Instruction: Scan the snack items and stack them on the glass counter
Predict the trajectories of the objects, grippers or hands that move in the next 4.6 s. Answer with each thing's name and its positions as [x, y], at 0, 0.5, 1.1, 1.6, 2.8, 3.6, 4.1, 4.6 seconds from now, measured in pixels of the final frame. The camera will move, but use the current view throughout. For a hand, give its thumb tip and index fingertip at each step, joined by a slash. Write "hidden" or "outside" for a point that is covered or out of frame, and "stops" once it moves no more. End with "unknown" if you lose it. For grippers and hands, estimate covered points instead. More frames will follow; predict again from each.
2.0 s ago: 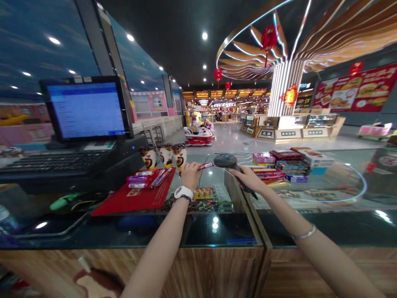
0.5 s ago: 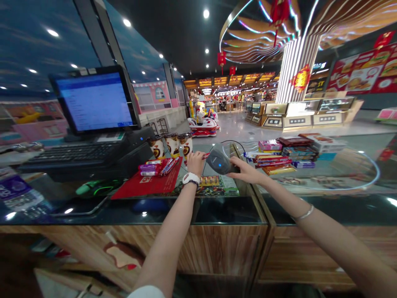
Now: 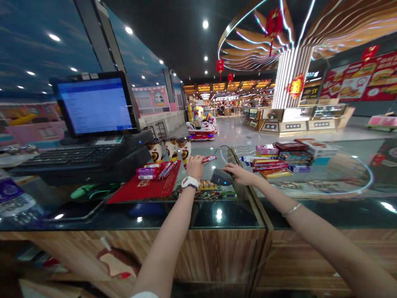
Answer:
red Mentos candy roll: [207, 159] [208, 159] [225, 153] [260, 155] [267, 160] [269, 162] [270, 162] [273, 162]
left hand: [202, 162]/[206, 160] [203, 162]/[207, 159] [222, 156]/[227, 152] [257, 158]/[262, 153] [259, 165]/[259, 158] [261, 165]/[263, 159] [261, 165]/[264, 160] [264, 166]/[264, 159]
right hand: [233, 178]/[220, 172] [231, 177]/[216, 171] [235, 159]/[227, 150] [270, 156]/[261, 153] [284, 165]/[277, 162] [283, 166]/[275, 158] [283, 165]/[279, 161] [278, 170]/[275, 157]

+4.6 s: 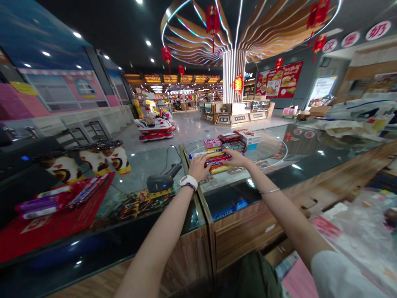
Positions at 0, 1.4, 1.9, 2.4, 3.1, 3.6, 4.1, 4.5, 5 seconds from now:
red Mentos candy roll: [91, 191] [91, 191] hidden hidden [96, 196] [89, 197] [106, 183] [147, 169] [164, 162]
left hand: [210, 164]/[210, 157] [173, 176]/[174, 164] [111, 192]/[111, 180] [96, 200]/[95, 192] [99, 205]/[99, 197] [91, 207]/[94, 201] [104, 196]/[107, 181] [143, 179]/[150, 167] [157, 167]/[165, 162]
right hand: [223, 164]/[220, 153] [189, 178]/[182, 160] [134, 197]/[119, 182] [115, 197]/[102, 187] [108, 199]/[97, 196] [105, 196]/[98, 196] [114, 182]/[110, 180] [153, 171]/[150, 168] [167, 165]/[164, 160]

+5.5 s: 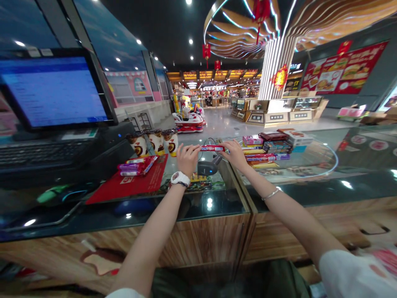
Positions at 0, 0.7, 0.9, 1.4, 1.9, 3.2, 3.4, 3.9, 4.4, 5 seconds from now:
black handheld barcode scanner: [208, 166] [208, 166] [208, 166] [208, 166] [211, 168] [213, 155] [213, 155] [212, 155] [210, 168] [212, 171]
red Mentos candy roll: [211, 148] [211, 149] [211, 150] [200, 151] [200, 151] [191, 150] [191, 150] [191, 150] [192, 150] [196, 150]
left hand: [198, 151]/[202, 148] [205, 154]/[209, 148] [204, 153]/[207, 149] [194, 154]/[197, 151] [193, 155]/[197, 152] [186, 155]/[190, 153] [186, 155]/[190, 152] [187, 154]/[190, 152] [187, 154]/[191, 151] [191, 155]/[195, 151]
right hand: [220, 151]/[218, 145] [217, 151]/[213, 149] [217, 152]/[213, 147] [223, 167]/[209, 158] [221, 169]/[207, 165] [217, 161]/[216, 156] [217, 161]/[216, 155] [216, 163]/[214, 155] [220, 168]/[206, 163] [221, 169]/[205, 164]

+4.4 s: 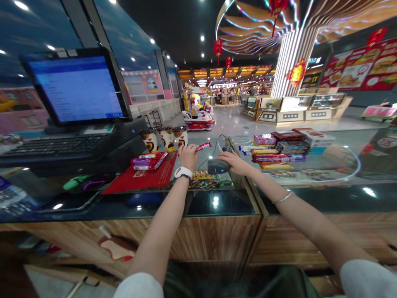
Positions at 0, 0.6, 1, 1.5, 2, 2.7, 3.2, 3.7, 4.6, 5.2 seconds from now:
red Mentos candy roll: [202, 147] [205, 147] [218, 145] [255, 149] [268, 143] [266, 145] [265, 148] [266, 150] [267, 153] [267, 153]
left hand: [196, 151]/[200, 148] [200, 151]/[204, 148] [211, 149]/[215, 145] [249, 153]/[255, 151] [256, 146]/[260, 141] [256, 148]/[259, 147] [261, 150]/[259, 145] [244, 154]/[239, 142] [169, 166]/[164, 157] [166, 173]/[161, 163]
right hand: [229, 166]/[215, 160] [230, 167]/[214, 162] [230, 152]/[225, 139] [260, 153]/[253, 149] [281, 146]/[273, 142] [276, 148]/[271, 144] [274, 149]/[268, 144] [246, 151]/[244, 141] [175, 166]/[168, 156] [170, 167]/[162, 161]

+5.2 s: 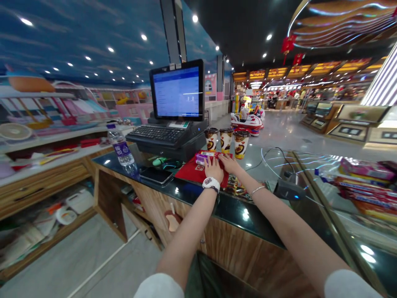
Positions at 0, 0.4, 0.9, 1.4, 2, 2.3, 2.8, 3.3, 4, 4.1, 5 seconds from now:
black handheld barcode scanner: [288, 189] [288, 189] [288, 189] [288, 189] [288, 189] [288, 189] [288, 189] [288, 189] [292, 183] [292, 183] [341, 151]
red Mentos candy roll: [219, 158] [218, 160] [223, 163] [239, 155] [290, 155] [296, 156] [297, 158] [292, 158] [276, 156] [276, 156] [268, 154]
left hand: [221, 168]/[217, 158] [221, 168]/[218, 159] [222, 166]/[223, 162] [235, 159]/[239, 153] [285, 158]/[290, 153] [291, 158]/[297, 153] [288, 160]/[293, 156] [282, 160]/[286, 156] [269, 158]/[273, 156] [268, 158]/[273, 156] [262, 157]/[266, 154]
right hand: [224, 164]/[217, 156] [222, 162]/[217, 158] [229, 164]/[225, 164] [244, 157]/[240, 155] [296, 159]/[289, 154] [303, 161]/[296, 152] [303, 163]/[299, 157] [300, 171]/[299, 150] [298, 184]/[279, 173] [299, 184]/[278, 173] [315, 159]/[311, 155]

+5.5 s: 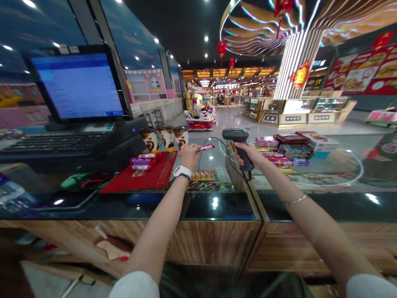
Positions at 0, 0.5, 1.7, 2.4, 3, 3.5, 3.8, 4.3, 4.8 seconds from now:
black handheld barcode scanner: [239, 143] [227, 152] [222, 146] [218, 173] [216, 168] stops
red Mentos candy roll: [205, 147] [202, 149] [200, 149] [203, 148] [206, 149] [227, 144] [249, 146] [274, 145] [267, 149]
left hand: [199, 152]/[202, 149] [198, 152]/[201, 149] [197, 152]/[200, 150] [198, 152]/[201, 149] [201, 152]/[205, 149] [222, 147]/[227, 144] [246, 150]/[250, 148] [261, 149]/[269, 145] [255, 153]/[256, 151]
right hand: [233, 144]/[235, 148] [220, 155]/[226, 158] [221, 157]/[220, 150] [228, 174]/[214, 169] [231, 160]/[221, 154] [238, 156]/[230, 145] [258, 152]/[251, 147] [285, 149]/[276, 145] [283, 153]/[276, 148]

